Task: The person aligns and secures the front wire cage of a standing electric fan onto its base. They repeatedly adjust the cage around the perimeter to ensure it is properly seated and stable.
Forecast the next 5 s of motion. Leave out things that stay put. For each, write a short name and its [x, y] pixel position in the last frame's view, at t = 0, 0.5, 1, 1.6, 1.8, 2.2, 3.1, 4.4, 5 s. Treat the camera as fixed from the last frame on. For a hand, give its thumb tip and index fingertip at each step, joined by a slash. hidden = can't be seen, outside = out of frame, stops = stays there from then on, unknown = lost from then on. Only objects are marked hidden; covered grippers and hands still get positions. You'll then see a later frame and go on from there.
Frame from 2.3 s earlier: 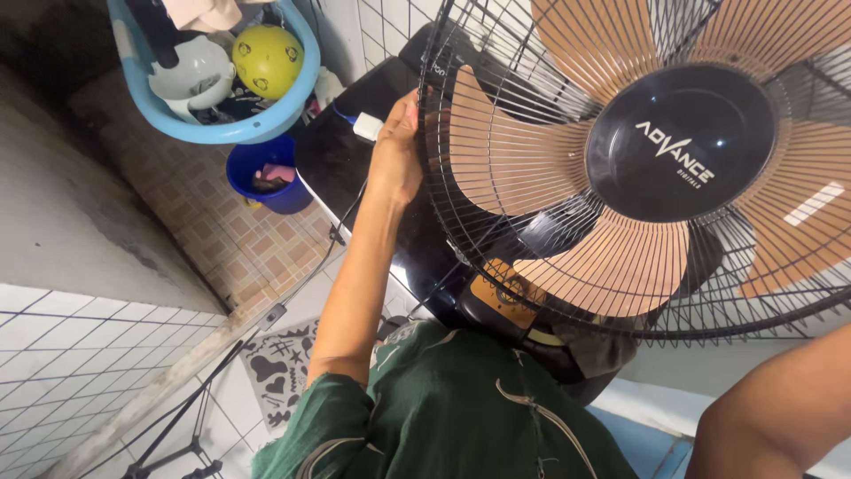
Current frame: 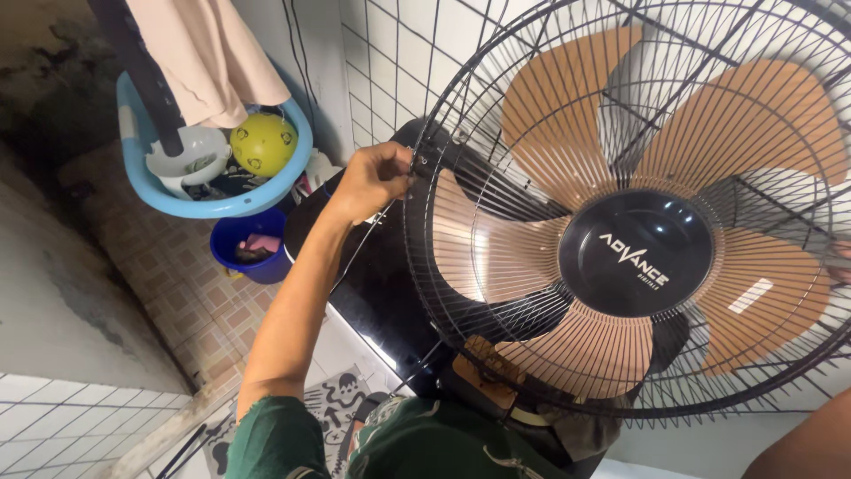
black wire front fan cage: [636, 253] [629, 251] [623, 247] [629, 249] [632, 249] [628, 251] [605, 236] [615, 240] [613, 249]
left hand: [410, 182]/[417, 167] [410, 131]/[425, 140] [464, 57]/[472, 83] [466, 59]/[472, 77] [463, 58]/[471, 77] [471, 64]/[469, 80] [466, 53]/[466, 66] [463, 55]/[467, 65] [475, 39]/[477, 57]

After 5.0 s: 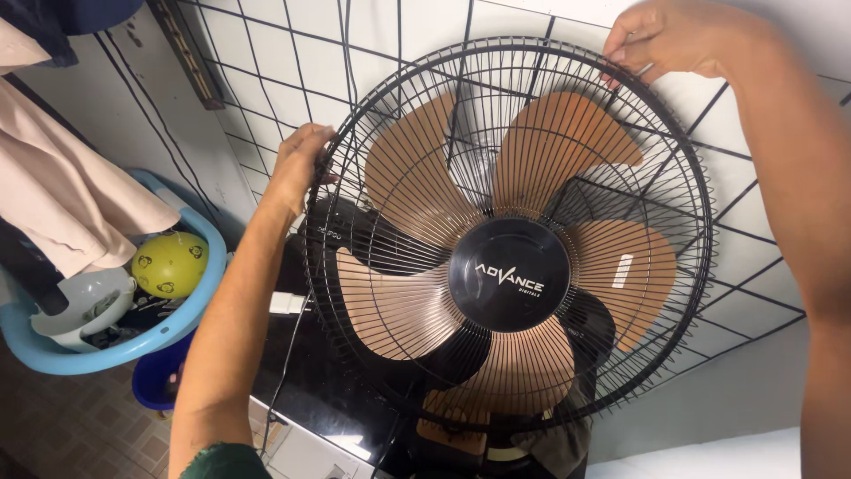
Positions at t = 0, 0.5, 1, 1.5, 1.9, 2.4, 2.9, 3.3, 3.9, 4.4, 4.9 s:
black wire front fan cage: [509, 271] [513, 274] [506, 278] [511, 283] [513, 280] [518, 278] [527, 276] [523, 275] [516, 280] [512, 279] [502, 274]
left hand: [328, 133]/[336, 146] [358, 96]/[358, 120] [377, 90]/[382, 106] [385, 71]/[382, 98] [389, 69]/[383, 95] [392, 72]/[382, 92] [394, 72]/[387, 93] [386, 71]/[380, 100] [386, 75]/[376, 102] [381, 78]/[372, 99] [377, 77]/[376, 99]
right hand: [615, 57]/[608, 61] [624, 61]/[618, 62] [622, 60]/[611, 47] [608, 67]/[601, 55] [627, 58]/[610, 45] [569, 35]/[578, 44] [493, 35]/[487, 36] [506, 34]/[494, 41] [543, 40]/[538, 45] [546, 38]/[539, 45] [658, 89]/[637, 85]

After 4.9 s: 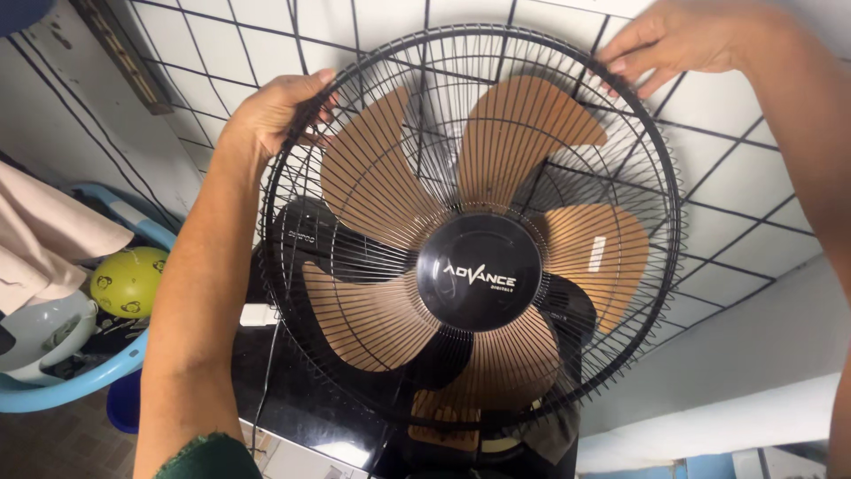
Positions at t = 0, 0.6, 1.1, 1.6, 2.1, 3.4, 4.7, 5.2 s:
black wire front fan cage: [479, 267] [471, 269] [470, 276] [467, 268] [460, 261] [480, 261] [495, 266] [495, 267]
right hand: [619, 68]/[598, 65] [611, 69]/[598, 59] [626, 73]/[606, 66] [667, 130]/[649, 122] [659, 143]/[643, 125] [519, 22]/[517, 36] [469, 14]/[471, 19] [348, 56]/[364, 59]

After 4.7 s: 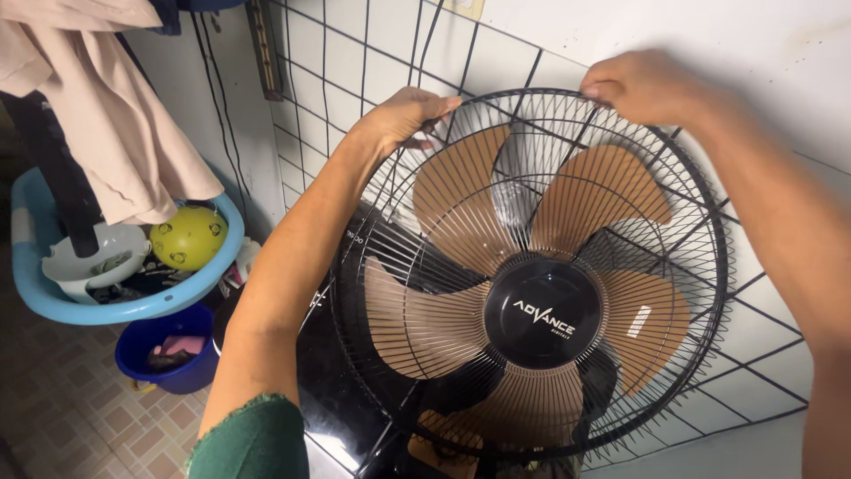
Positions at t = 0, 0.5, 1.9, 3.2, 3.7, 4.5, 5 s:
black wire front fan cage: [544, 310] [544, 311] [536, 309] [497, 299] [505, 291] [526, 291] [534, 292]
left hand: [461, 100]/[443, 123] [462, 100]/[448, 122] [440, 105]/[431, 130] [427, 100]/[425, 113] unknown
right hand: [590, 87]/[587, 91] [476, 90]/[485, 97] [474, 93]/[472, 97] [667, 147]/[675, 160] [767, 245]/[754, 251] [636, 142]/[654, 127] [539, 111]/[570, 113]

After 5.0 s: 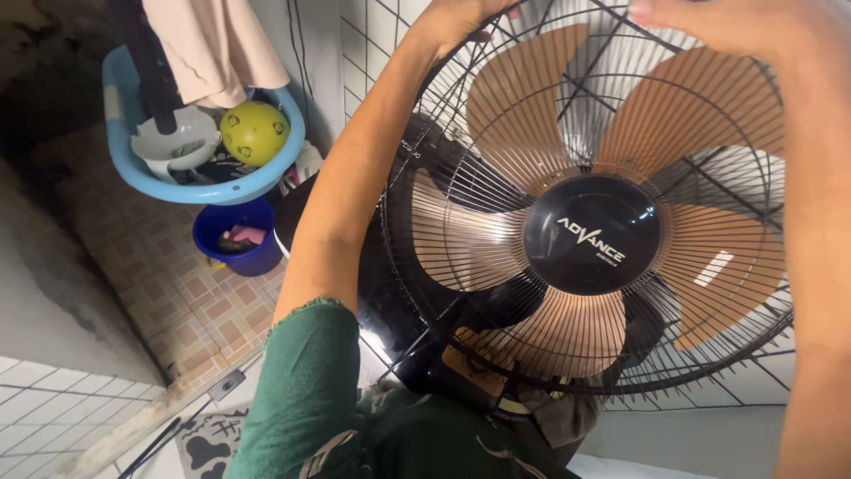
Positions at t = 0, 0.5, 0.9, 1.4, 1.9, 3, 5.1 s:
black wire front fan cage: [590, 233] [617, 239] [626, 243] [624, 243] [622, 247] [622, 256] [626, 253]
left hand: outside/[512, 7] [402, 141]/[412, 143] [396, 161]/[410, 165] [391, 164]/[409, 164] [395, 165]/[399, 172] [396, 172]/[403, 174] [391, 223]/[397, 220]
right hand: [647, 11]/[684, 19] [688, 22]/[693, 28] [697, 24]/[700, 42] [694, 20]/[709, 14] [699, 25]/[716, 24] [696, 33]/[693, 45] unknown

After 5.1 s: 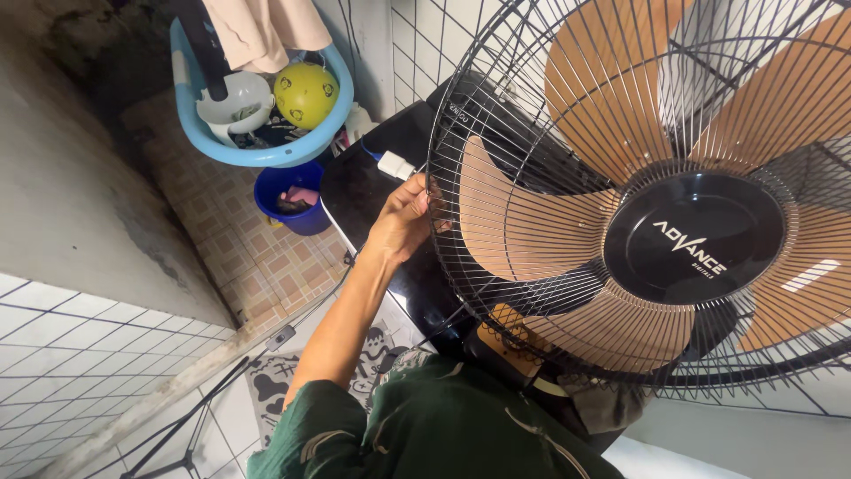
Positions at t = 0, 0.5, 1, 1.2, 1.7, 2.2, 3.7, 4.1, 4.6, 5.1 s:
left hand: [426, 194]/[433, 191] [425, 190]/[434, 192] [430, 186]/[435, 189] [428, 187]/[434, 183] [423, 193]/[425, 192] [421, 181]/[434, 163] [434, 144]/[447, 124] [440, 144]/[442, 125] [443, 146]/[446, 134] [433, 145]/[443, 138]

